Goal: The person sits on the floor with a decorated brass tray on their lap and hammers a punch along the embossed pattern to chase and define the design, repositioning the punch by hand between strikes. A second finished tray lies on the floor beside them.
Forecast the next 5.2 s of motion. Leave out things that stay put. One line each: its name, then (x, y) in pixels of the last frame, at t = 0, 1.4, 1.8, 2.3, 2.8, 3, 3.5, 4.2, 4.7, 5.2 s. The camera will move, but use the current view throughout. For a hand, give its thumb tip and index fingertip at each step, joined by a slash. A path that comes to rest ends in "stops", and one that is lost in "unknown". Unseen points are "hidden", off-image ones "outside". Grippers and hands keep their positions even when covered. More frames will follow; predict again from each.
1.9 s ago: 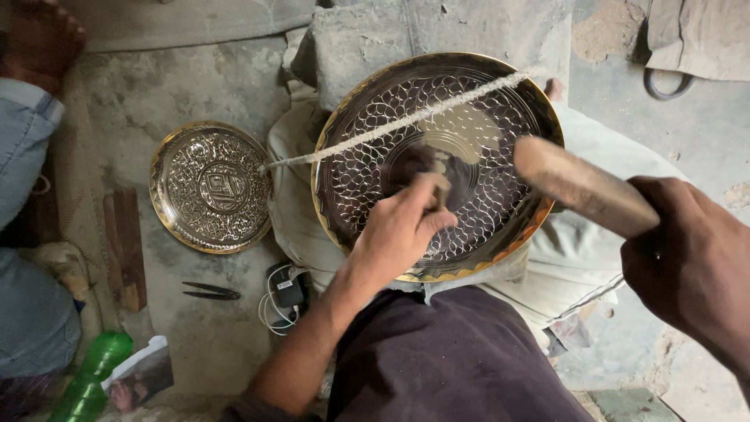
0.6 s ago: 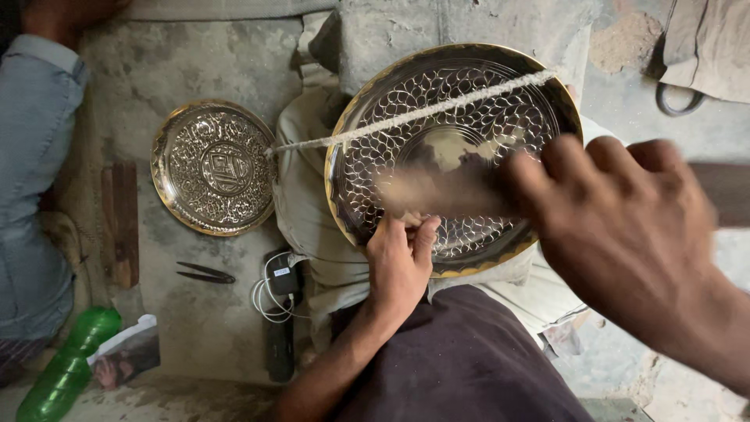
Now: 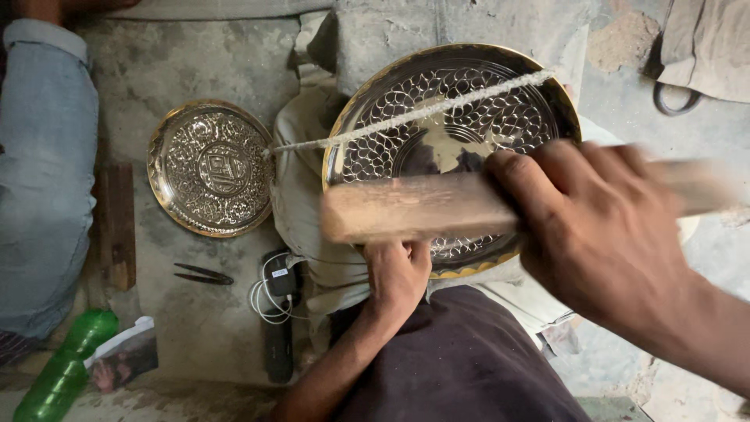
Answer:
wooden mallet stick: (539, 199) (620, 171) (582, 170) (557, 189) (699, 178) (575, 211) (534, 265) (633, 377) (675, 284) (688, 259)
small metal punch: (408, 246) (429, 204) (429, 206) (356, 211) (274, 216) (290, 222) (304, 234) (315, 183) (374, 232) (370, 224)
left hand: (431, 229)/(415, 243) (449, 216)/(430, 201) (448, 214)/(429, 206) (435, 226)/(420, 224) (312, 214)/(295, 207) (323, 220)/(310, 212) (329, 242)/(318, 229) (334, 201)/(332, 179) (397, 244)/(390, 238) (403, 237)/(386, 223)
right hand: (514, 203)/(502, 157) (639, 177)/(621, 152) (578, 185)/(564, 142) (504, 190)/(489, 156) (743, 150)/(731, 154) (485, 228)/(513, 202) (466, 269)/(493, 239) (669, 337)/(650, 344) (631, 274)/(646, 279) (654, 249)/(667, 247)

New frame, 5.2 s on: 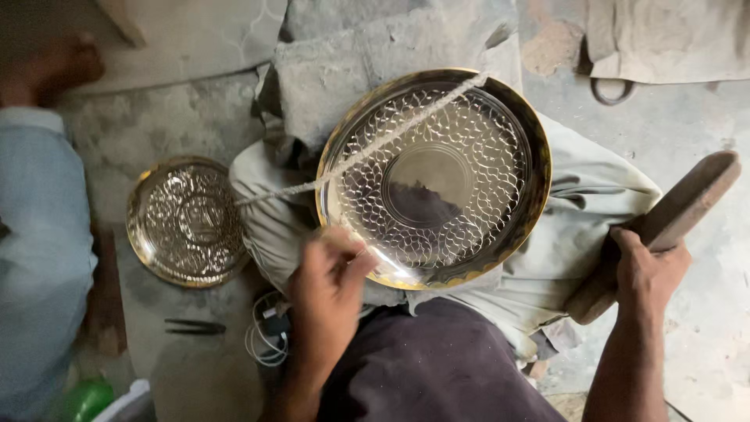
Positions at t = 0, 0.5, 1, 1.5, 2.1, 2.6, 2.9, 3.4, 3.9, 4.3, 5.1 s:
wooden mallet stick: (654, 234) (650, 237) (552, 167) (523, 177) (525, 200) (534, 202) (537, 211) (535, 210) (547, 214) (534, 191) (511, 168)
small metal punch: (340, 249) (414, 233) (423, 233) (423, 236) (423, 240) (424, 247) (419, 253) (421, 251) (424, 246) (419, 242) (419, 239)
left hand: (373, 255)/(356, 245) (433, 241)/(418, 220) (440, 242)/(424, 235) (442, 243)/(427, 237) (443, 248)/(428, 245) (442, 249)/(426, 243) stops
right hand: (621, 230)/(633, 226) (608, 246)/(635, 233) (559, 204)/(564, 134) (558, 195)/(529, 138) (566, 223)/(529, 176) (565, 203)/(535, 169) (572, 209)/(540, 167) (575, 207)/(536, 166) (578, 226)/(543, 178) (567, 203)/(543, 156) (542, 188)/(515, 126)

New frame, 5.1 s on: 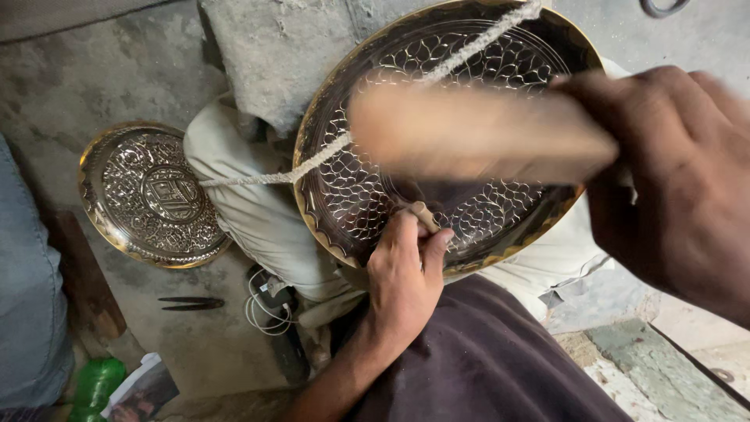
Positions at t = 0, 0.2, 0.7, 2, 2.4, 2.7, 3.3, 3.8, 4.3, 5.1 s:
wooden mallet stick: (551, 138) (563, 163) (569, 172) (574, 175) (566, 172) (575, 189) (583, 193) (556, 163) (576, 152) (572, 168)
left hand: (451, 232)/(429, 223) (452, 233)/(430, 229) (451, 233)/(430, 228) (450, 234)/(429, 221) (450, 233)/(429, 218) (449, 233)/(428, 214) (447, 234)/(430, 225) (447, 233)/(428, 214) (447, 232)/(428, 214) (446, 233)/(428, 207)
right hand: (589, 165)/(563, 81) (603, 180)/(546, 117) (601, 181)/(546, 119) (613, 186)/(568, 128) (624, 200)/(573, 144) (614, 189)/(575, 138) (635, 216)/(582, 152) (580, 177)/(528, 120) (621, 190)/(573, 147) (584, 188)/(580, 131)

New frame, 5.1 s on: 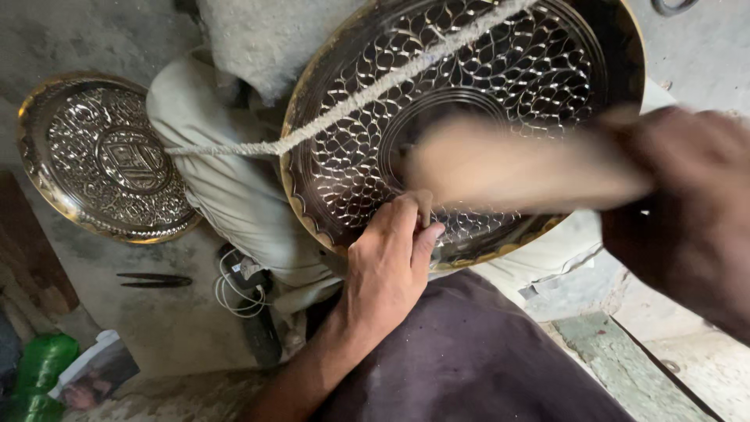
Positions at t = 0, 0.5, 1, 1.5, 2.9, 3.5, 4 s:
wooden mallet stick: (580, 168) (581, 176) (587, 178) (590, 176) (611, 190) (572, 206) (635, 168)
small metal punch: (424, 210) (426, 212) (432, 209) (433, 210) (422, 183) (427, 189) (435, 185)
left hand: (440, 225)/(423, 196) (442, 224)/(426, 201) (442, 228)/(432, 195) (439, 225)/(434, 192) (443, 202)/(432, 174) (449, 209)/(440, 172) (454, 201)/(444, 180)
right hand: (589, 190)/(595, 128) (604, 181)/(591, 139) (594, 187)/(586, 147) (586, 202)/(591, 140) (579, 227)/(616, 191) (548, 212)/(578, 179) (610, 194)/(662, 118)

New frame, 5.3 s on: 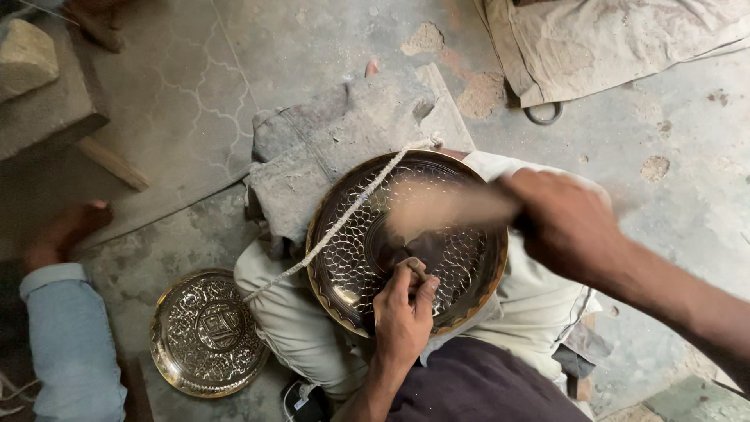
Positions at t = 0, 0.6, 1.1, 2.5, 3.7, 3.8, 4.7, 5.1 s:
wooden mallet stick: (516, 205) (519, 216) (516, 225) (507, 205) (516, 199) (535, 206) (546, 198) (542, 208)
small metal punch: (418, 271) (418, 271) (419, 273) (411, 273) (418, 269) (417, 275) (415, 279) (411, 286)
right hand: (521, 224)/(494, 193) (516, 229)/(496, 198) (532, 235)/(508, 212) (511, 225)/(500, 194) (520, 217)/(497, 185) (525, 217)/(503, 192) (516, 216)/(496, 185) (535, 216)/(508, 194)

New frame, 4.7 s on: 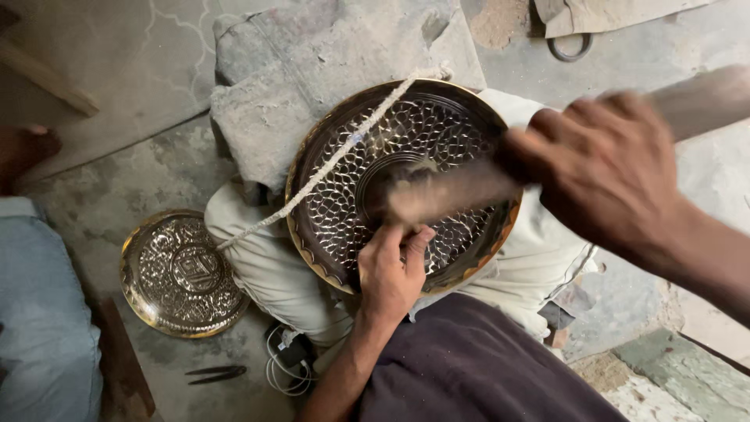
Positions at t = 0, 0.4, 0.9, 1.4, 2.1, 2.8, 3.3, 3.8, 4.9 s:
wooden mallet stick: (574, 152) (566, 164) (537, 180) (571, 100) (583, 104) (534, 162) (542, 181) (627, 166) (625, 169)
small metal punch: (408, 234) (403, 242) (407, 226) (405, 222) (407, 212) (410, 211) (411, 213) (440, 214) (449, 211)
left hand: (428, 229)/(414, 221) (428, 229)/(414, 216) (425, 230)/(416, 227) (426, 224)/(414, 217) (430, 218)/(416, 213) (428, 216)/(416, 207) (431, 218)/(418, 209) (442, 230)/(441, 205) (445, 229)/(447, 201)
right hand: (533, 172)/(516, 133) (554, 173)/(528, 146) (555, 197)/(539, 160) (530, 182)/(521, 148) (536, 174)/(529, 135) (555, 180)/(540, 149) (577, 212)/(566, 170) (571, 212)/(585, 167) (569, 218)/(578, 186)

